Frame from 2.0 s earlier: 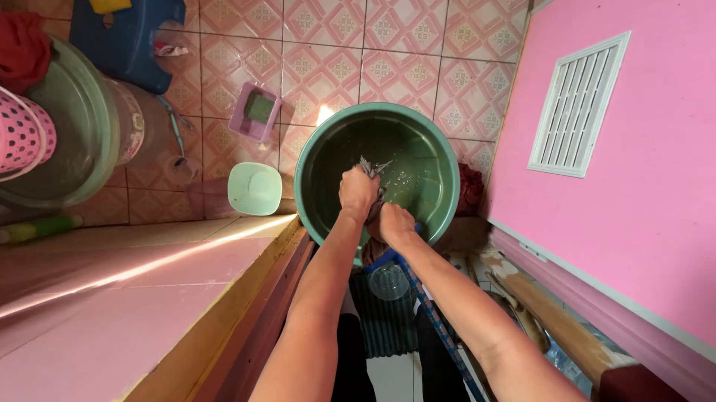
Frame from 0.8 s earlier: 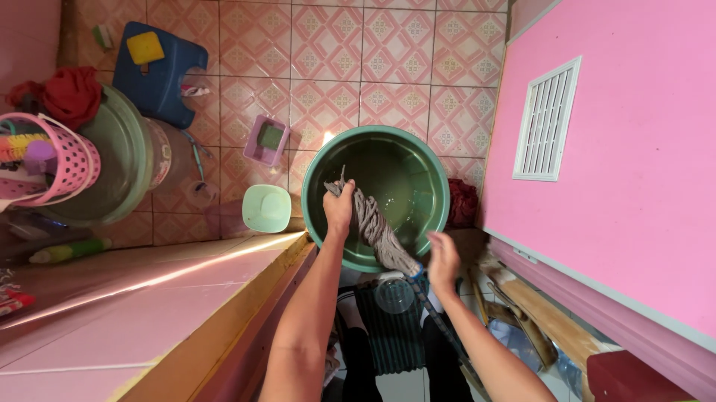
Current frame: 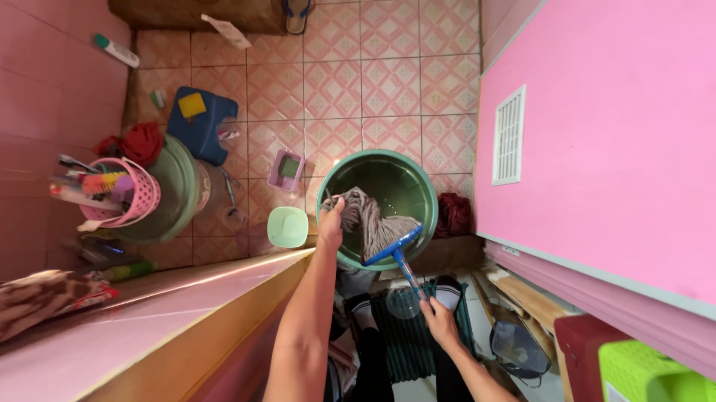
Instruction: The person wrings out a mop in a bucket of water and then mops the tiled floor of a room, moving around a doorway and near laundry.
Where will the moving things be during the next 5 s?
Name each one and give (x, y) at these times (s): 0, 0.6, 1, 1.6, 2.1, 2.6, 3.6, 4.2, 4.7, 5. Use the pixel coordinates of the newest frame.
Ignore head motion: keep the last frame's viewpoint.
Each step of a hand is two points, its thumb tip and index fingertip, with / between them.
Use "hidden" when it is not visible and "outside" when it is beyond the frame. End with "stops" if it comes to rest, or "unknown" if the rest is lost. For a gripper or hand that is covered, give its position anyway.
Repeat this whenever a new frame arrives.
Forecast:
string mop with blue head and long handle: (394, 246) (390, 245) (389, 279) (447, 390) outside outside outside outside outside outside
left hand: (341, 196)/(342, 194) (353, 248)/(344, 237) (383, 298)/(338, 270) (452, 389)/(455, 385) outside outside outside outside outside outside
right hand: (419, 301)/(425, 311) (426, 320)/(433, 328) (438, 373)/(441, 368) outside outside outside outside outside outside outside

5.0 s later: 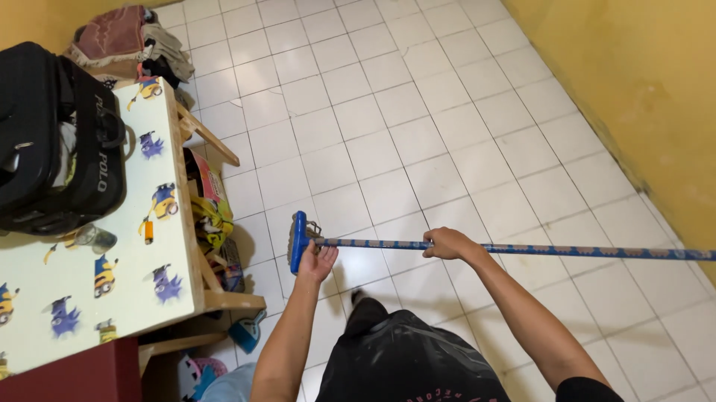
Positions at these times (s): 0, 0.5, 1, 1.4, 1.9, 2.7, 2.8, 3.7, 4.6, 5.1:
string mop with blue head and long handle: (369, 243) (339, 159) (313, 80) (300, 29) outside outside outside outside outside outside
left hand: (311, 236)/(322, 235) (293, 156)/(306, 158) (270, 82)/(281, 86) (257, 34)/(270, 39) outside outside outside outside outside outside
right hand: (426, 257)/(429, 247) (392, 162)/(396, 158) (359, 78)/(364, 78) (341, 22)/(346, 22) outside outside outside outside outside outside

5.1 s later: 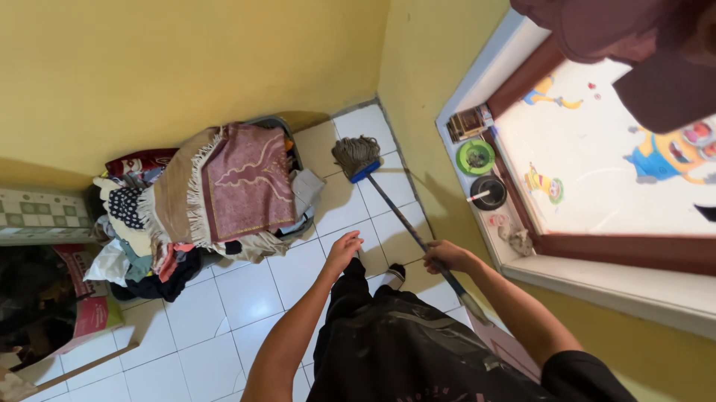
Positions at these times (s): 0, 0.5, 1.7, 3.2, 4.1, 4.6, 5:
string mop with blue head and long handle: (369, 176) (371, 188) (360, 124) (383, 114) (403, 192) (387, 153) (396, 168)
left hand: (359, 241)/(360, 232) (398, 261)/(412, 244) (381, 202)/(399, 189) (405, 195)/(414, 180) (442, 282)/(444, 266) (412, 234)/(417, 220) (421, 239)/(425, 226)
right hand: (426, 255)/(424, 246) (422, 274)/(425, 275) (404, 205)/(405, 211) (421, 206)/(419, 202) (449, 305)/(444, 291) (422, 246)/(420, 249) (432, 250)/(432, 251)

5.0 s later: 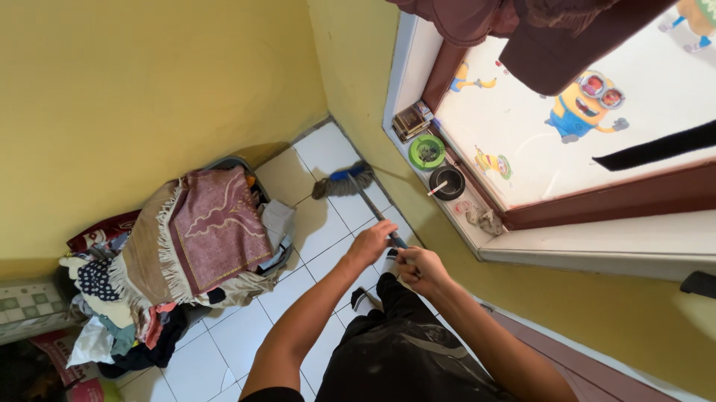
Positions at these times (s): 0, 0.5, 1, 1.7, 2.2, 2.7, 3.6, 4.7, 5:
string mop with blue head and long handle: (351, 179) (339, 147) (333, 131) (339, 156) (325, 123) (336, 130) (327, 119) (267, 150) (268, 153)
left hand: (393, 242)/(394, 228) (381, 220)/(385, 206) (368, 204)/(373, 192) (385, 229)/(388, 218) (383, 188)/(375, 177) (395, 203)/(393, 188) (377, 190)/(377, 174) (326, 215)/(326, 199) (317, 227)/(321, 214)
right hand: (404, 250)/(404, 251) (393, 230)/(394, 231) (380, 211)/(384, 216) (397, 241)/(397, 240) (386, 192)/(387, 195) (407, 202)/(409, 207) (388, 185)/(390, 190) (330, 218)/(331, 218) (325, 236)/(329, 240)

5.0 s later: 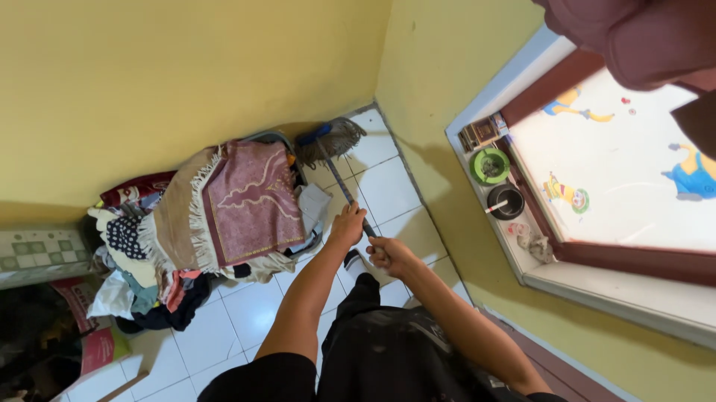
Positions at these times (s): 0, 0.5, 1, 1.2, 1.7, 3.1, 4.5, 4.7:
string mop with blue head and long handle: (323, 143) (360, 230) (354, 231) (339, 204) (312, 153) (414, 250) (410, 215) (441, 254)
left hand: (359, 226)/(364, 213) (422, 313)/(421, 296) (411, 317)/(410, 298) (392, 281)/(390, 263) (347, 219)/(351, 201) (471, 330)/(473, 316) (449, 307)/(457, 293) (485, 348)/(493, 331)
right hand: (371, 239)/(374, 244) (441, 335)/(442, 333) (425, 338)/(428, 338) (402, 296)/(408, 300) (357, 228)/(362, 233) (501, 356)/(510, 360) (487, 345)/(485, 340) (528, 393)/(527, 392)

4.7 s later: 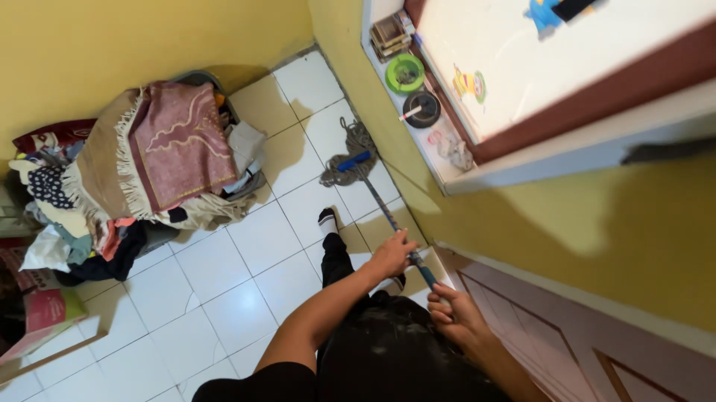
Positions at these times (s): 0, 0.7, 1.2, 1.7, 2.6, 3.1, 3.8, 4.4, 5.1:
string mop with blue head and long handle: (357, 166) (356, 163) (325, 111) (342, 162) (344, 231) (273, 178) (273, 245) (296, 305) (231, 235)
left hand: (411, 260)/(418, 244) (403, 257)/(404, 243) (365, 192)/(370, 181) (400, 242)/(397, 229) (405, 266)/(400, 266) (324, 236)/(329, 233) (348, 305)/(338, 298) (364, 346)/(361, 340) (299, 273)/(296, 257)
right hand: (437, 286)/(437, 287) (422, 284)/(421, 277) (382, 216)/(391, 205) (417, 283)/(423, 251) (429, 321)/(423, 299) (339, 285)/(337, 262) (351, 366)/(345, 339) outside/(376, 396) (296, 313)/(297, 303)

